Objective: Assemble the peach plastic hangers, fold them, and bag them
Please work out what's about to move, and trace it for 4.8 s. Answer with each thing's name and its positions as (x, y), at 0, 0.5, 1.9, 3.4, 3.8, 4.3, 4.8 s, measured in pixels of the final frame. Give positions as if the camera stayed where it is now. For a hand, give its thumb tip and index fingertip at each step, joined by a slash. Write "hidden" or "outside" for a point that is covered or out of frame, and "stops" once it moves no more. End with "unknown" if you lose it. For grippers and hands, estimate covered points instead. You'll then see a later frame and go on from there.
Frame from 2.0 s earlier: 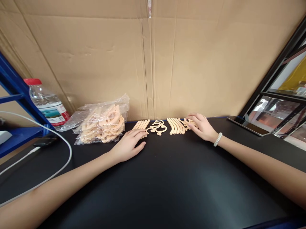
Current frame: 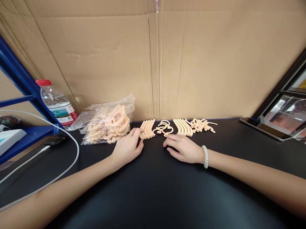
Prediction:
peach plastic hanger hook: (164, 125) hidden (169, 136) (176, 136) (176, 136) (176, 137) (176, 139)
peach plastic hanger arm: (142, 128) (140, 129) (150, 154) (149, 144) (150, 146) (150, 150) (151, 152)
left hand: (140, 139)/(142, 133) (140, 140)/(142, 134) (149, 148)/(146, 144) (159, 147)/(153, 144) (158, 150)/(154, 149) (159, 153)/(153, 154) (162, 155)/(155, 155)
right hand: (169, 147)/(165, 149) (160, 134)/(160, 132) (176, 137)/(175, 140) (169, 150)/(169, 151) (171, 149)/(171, 150) (170, 151)/(172, 152) (168, 151)/(172, 153)

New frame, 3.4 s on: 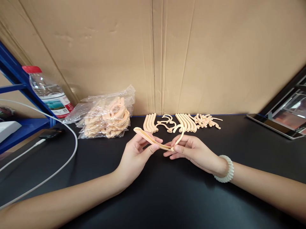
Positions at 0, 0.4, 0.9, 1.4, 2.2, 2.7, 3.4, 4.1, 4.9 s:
peach plastic hanger hook: (181, 132) (180, 131) (181, 133) (181, 135) (178, 134) (175, 136) (173, 133) (171, 131) (170, 135)
peach plastic hanger arm: (151, 141) (151, 142) (153, 147) (154, 148) (151, 142) (153, 143) (148, 142) (144, 142) (144, 142)
peach plastic hanger arm: (180, 121) (180, 121) (180, 121) (180, 121) (180, 121) (180, 121) (180, 120) (184, 117) (191, 126)
left hand: (161, 144)/(155, 140) (160, 147)/(155, 145) (162, 150)/(155, 151) (164, 153)/(156, 152) (161, 143)/(153, 144) (173, 158)/(167, 156) (172, 153)/(164, 153) (168, 152)/(167, 146) (169, 155)/(166, 153)
right hand: (173, 147)/(172, 148) (175, 146)/(174, 147) (173, 148)/(175, 149) (171, 148)/(176, 150) (172, 148)/(169, 149) (170, 152)/(172, 149) (182, 130)/(177, 132) (188, 128)/(182, 129) (182, 138)/(181, 131)

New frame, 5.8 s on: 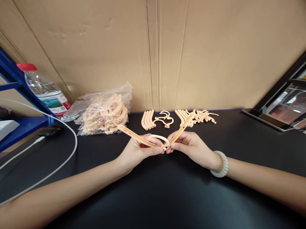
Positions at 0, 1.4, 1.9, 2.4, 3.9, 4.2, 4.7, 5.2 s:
peach plastic hanger hook: (162, 138) (162, 140) (162, 134) (161, 131) (161, 129) (163, 132) (165, 127) (166, 127)
peach plastic hanger arm: (140, 139) (139, 141) (138, 139) (137, 139) (150, 146) (152, 146) (153, 143) (154, 143)
peach plastic hanger arm: (181, 130) (180, 131) (181, 131) (180, 130) (180, 143) (181, 144) (182, 142) (182, 141)
left hand: (166, 151)/(164, 148) (165, 152)/(166, 149) (164, 149)/(162, 146) (163, 147)/(161, 144) (140, 131)/(136, 128) (148, 139)/(146, 136) (146, 144)/(150, 140) (145, 141)/(148, 138)
right hand: (169, 145)/(167, 144) (168, 145)/(168, 143) (169, 146)/(166, 142) (168, 145)/(165, 141) (187, 139)/(190, 140) (189, 142)/(194, 142) stops

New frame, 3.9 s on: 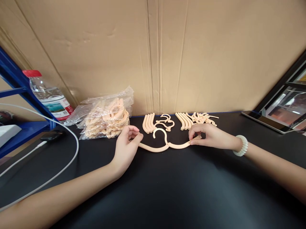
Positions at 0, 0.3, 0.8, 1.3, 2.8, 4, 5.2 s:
peach plastic hanger hook: (163, 133) (164, 136) (167, 131) (167, 130) (169, 127) stops
peach plastic hanger arm: (152, 149) (154, 149) (155, 147) stops
peach plastic hanger arm: (182, 146) (183, 147) (184, 145) (184, 145) (184, 140) stops
left hand: (142, 135)/(138, 132) (150, 142)/(149, 139) (148, 148)/(152, 143) (148, 145)/(150, 141) (147, 142)/(148, 139) (143, 133)/(144, 130) (143, 135)/(147, 130)
right hand: (189, 143)/(192, 143) (191, 145)/(196, 145) (191, 147)/(197, 146) (190, 147)/(197, 146) (192, 140)/(196, 141) (184, 122)/(182, 125) (168, 110)/(174, 115)

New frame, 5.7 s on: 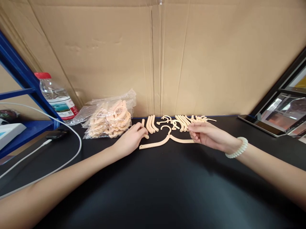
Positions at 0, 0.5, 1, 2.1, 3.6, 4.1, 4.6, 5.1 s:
peach plastic hanger hook: (186, 122) (184, 122) (181, 125) (182, 134) (177, 137) (178, 137) stops
peach plastic hanger arm: (143, 127) (161, 131) (156, 131) (148, 151) (152, 152) (152, 148) stops
left hand: (144, 135)/(148, 138) (161, 144)/(166, 145) (163, 144)/(152, 120) (167, 153)/(165, 158) (172, 158)/(166, 157) (172, 159)/(165, 157) stops
right hand: (188, 128)/(193, 132) (184, 133)/(187, 134) (180, 135)/(183, 138) (173, 150)/(171, 150) (171, 155)/(173, 156) (171, 155)/(173, 155) stops

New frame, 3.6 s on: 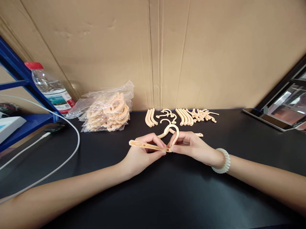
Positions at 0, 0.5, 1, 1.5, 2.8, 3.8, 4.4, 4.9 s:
peach plastic hanger hook: (175, 130) (176, 131) (177, 131) (178, 133) (175, 130) (164, 125) (161, 128) (164, 132)
peach plastic hanger arm: (149, 146) (148, 142) (148, 140) (148, 140) (147, 135) (142, 133) (145, 135) (145, 137)
peach plastic hanger arm: (181, 116) (181, 116) (181, 116) (181, 116) (181, 116) (184, 116) (168, 127) (177, 124)
left hand: (169, 152)/(163, 151) (170, 153)/(162, 151) (169, 153)/(160, 149) (169, 154)/(160, 150) (169, 148)/(169, 147) (165, 142)/(163, 141) (169, 146)/(166, 145) (169, 147)/(167, 146)
right hand: (169, 149)/(170, 150) (168, 148)/(171, 149) (167, 149)/(171, 149) (166, 150)/(171, 150) (184, 120)/(182, 123) (188, 113)/(183, 112) (177, 135)/(175, 132) (175, 139)/(172, 139)

